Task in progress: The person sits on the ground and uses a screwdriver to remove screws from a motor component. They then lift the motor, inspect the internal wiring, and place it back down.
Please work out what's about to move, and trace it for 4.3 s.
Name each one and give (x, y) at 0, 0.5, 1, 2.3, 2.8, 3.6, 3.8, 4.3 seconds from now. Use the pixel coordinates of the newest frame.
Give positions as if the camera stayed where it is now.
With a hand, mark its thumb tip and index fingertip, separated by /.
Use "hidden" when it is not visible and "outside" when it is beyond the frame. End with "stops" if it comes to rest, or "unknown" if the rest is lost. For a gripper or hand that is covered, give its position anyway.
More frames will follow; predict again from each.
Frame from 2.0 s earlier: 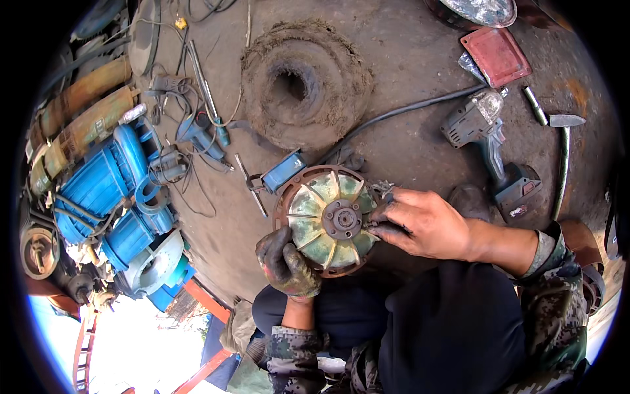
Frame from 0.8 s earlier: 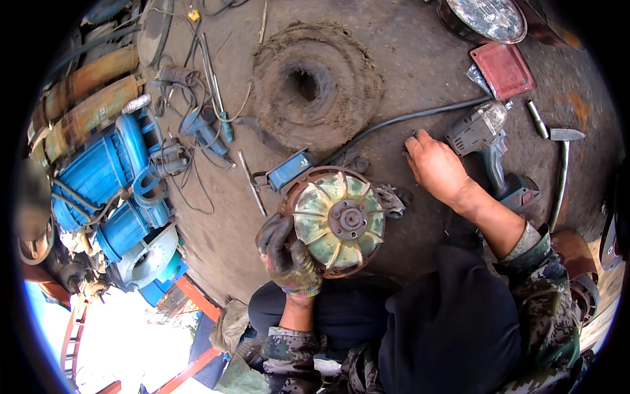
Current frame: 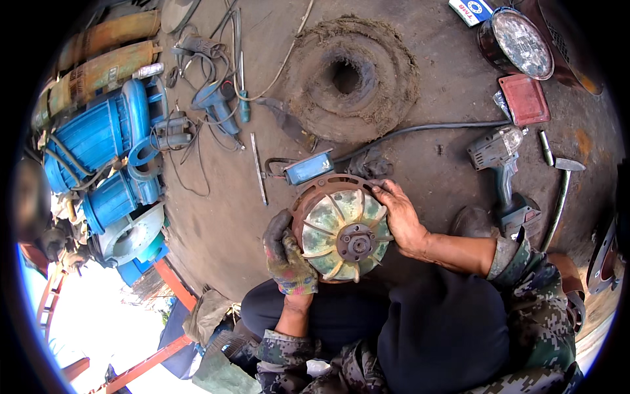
motor with green finned fan: (345, 230) (304, 248) (275, 257) (259, 258) (276, 255) (268, 256) (276, 250) (264, 251)
left hand: (287, 233)/(285, 218) (251, 256)/(256, 237) (253, 273)/(253, 248) (263, 261)/(257, 246) (280, 273)/(250, 268) (266, 279)/(244, 264) (253, 270)/(253, 251) (261, 255)/(245, 246)
right hand: (375, 185)/(369, 187) (335, 191)/(347, 184) (269, 220)/(284, 194) (272, 277)/(240, 255) (470, 152)/(474, 136) (482, 156)/(481, 146) (441, 138)/(444, 128) (262, 275)/(246, 277)

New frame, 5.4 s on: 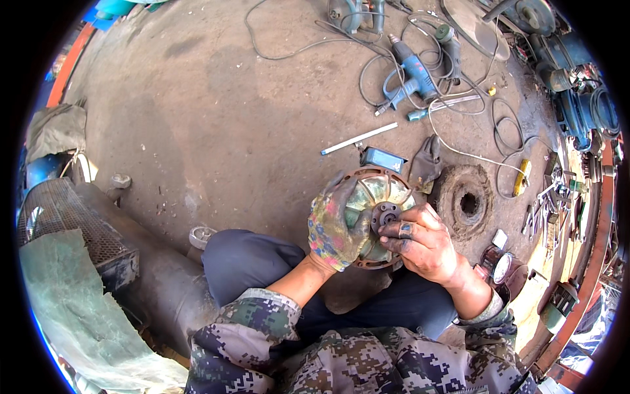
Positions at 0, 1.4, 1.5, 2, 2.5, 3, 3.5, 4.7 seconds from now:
motor with green finned fan: (375, 213) (367, 204) (363, 201) (345, 188) (363, 185) (374, 217) (374, 217) (386, 232)
left hand: (367, 210)/(353, 178) (364, 215)/(350, 182) (357, 210)/(343, 179) (316, 222)/(305, 183) (323, 205)/(312, 168) (353, 177)/(341, 140) (333, 190)/(322, 162) (366, 218)/(371, 192)
right hand: (399, 252)/(385, 241) (383, 256)/(386, 242) (377, 264)/(380, 246) (360, 261)/(357, 235) (352, 240)/(356, 227) (499, 261)/(503, 250) (496, 278)/(501, 272) (490, 256)/(492, 245)

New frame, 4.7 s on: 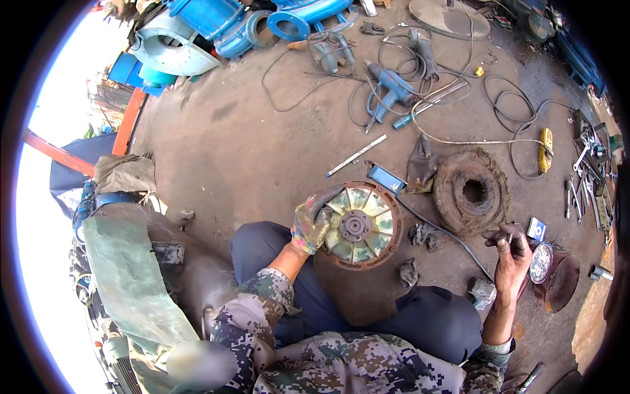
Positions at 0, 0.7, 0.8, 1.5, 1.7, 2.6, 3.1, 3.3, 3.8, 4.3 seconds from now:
motor with green finned fan: (359, 225) (349, 219) (350, 219) (348, 219) (349, 218) (351, 218) (352, 216) (349, 196) (353, 218) (356, 219)
long metal hex key: hidden hidden hidden hidden (347, 214) (319, 171) (352, 212) (357, 206) (366, 192) hidden
right hand: (497, 240)/(499, 227) (361, 203)/(349, 193) (360, 198)/(350, 191) (346, 211)/(343, 202) (363, 236)/(341, 214) (365, 169)/(331, 153) (382, 253)/(341, 225) (316, 243)/(284, 225) (379, 183)/(366, 164) (354, 182)/(338, 154)

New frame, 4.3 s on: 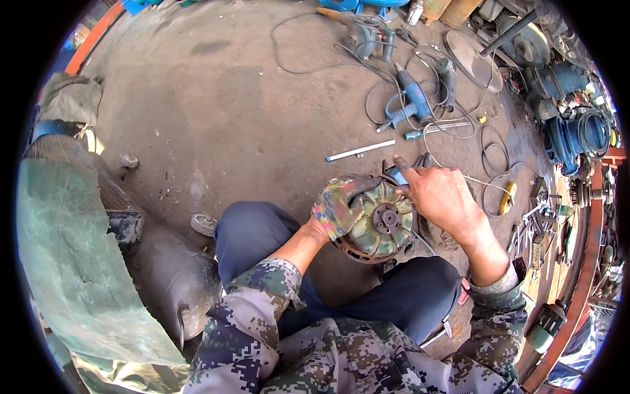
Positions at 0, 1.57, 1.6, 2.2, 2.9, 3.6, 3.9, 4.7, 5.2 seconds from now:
long metal hex key: hidden hidden hidden hidden (393, 209) (364, 227) (351, 235) (401, 237) (378, 260)
left hand: (366, 207)/(374, 184) (372, 211)/(377, 194) (371, 209)/(377, 192) (362, 197)/(367, 182) (372, 197)/(373, 184) (377, 196)/(380, 184) stops
right hand: (404, 190)/(396, 157) (380, 211)/(368, 185) (382, 199)/(372, 171) (396, 226)/(413, 201) (403, 217)/(400, 206) (405, 225)/(384, 214) (379, 279)/(353, 251) (421, 234)/(386, 192) (411, 256)/(376, 215)

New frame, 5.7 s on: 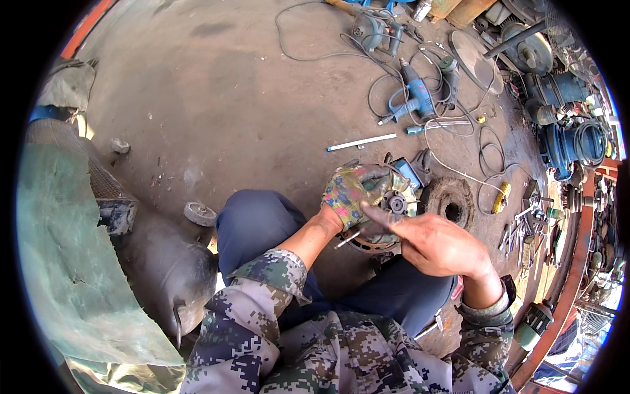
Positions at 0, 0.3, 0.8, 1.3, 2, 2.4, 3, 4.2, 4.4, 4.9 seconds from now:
long metal hex key: (355, 235) (353, 206) (398, 235) (407, 201) (415, 217) (419, 210) (420, 205) (368, 206) (377, 202) (425, 207)
right hand: (408, 245)/(371, 203) (393, 233)/(365, 206) (398, 265)/(409, 244) (412, 197)/(420, 184) (430, 222)/(426, 214) (427, 217)/(420, 208) (433, 217)/(422, 209) (408, 234)/(392, 217) (405, 200)/(405, 175) (421, 205)/(426, 191)

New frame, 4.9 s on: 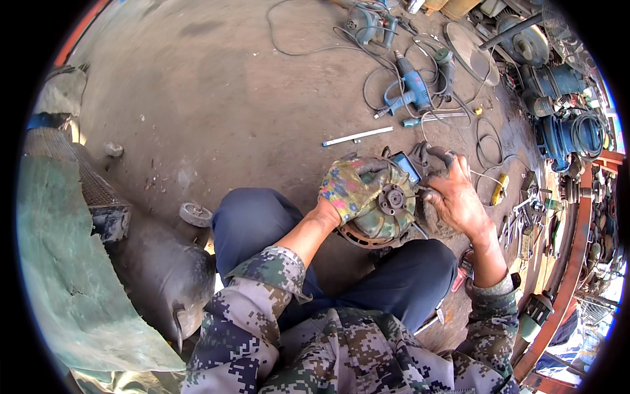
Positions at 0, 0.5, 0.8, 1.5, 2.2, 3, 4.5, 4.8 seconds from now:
motor with green finned fan: (384, 204) (379, 204) (366, 203) (374, 203) (379, 206) stops
long metal hex key: (424, 202) (435, 195) (404, 189) (406, 194) (411, 205) (414, 246) (412, 174) (379, 177)
left hand: (384, 180)/(384, 170) (376, 183)/(378, 170) (352, 175)/(353, 164) (366, 182)/(368, 169) (378, 184)/(377, 172) (379, 181)/(378, 170) (380, 182)/(380, 171) (379, 184)/(379, 175)
right hand: (421, 200)/(425, 185) (429, 199)/(435, 189) (401, 201)/(405, 190) (402, 186)/(402, 182) (420, 216)/(410, 206) (412, 246)/(402, 219) (415, 215)/(412, 166) (406, 220)/(405, 167)

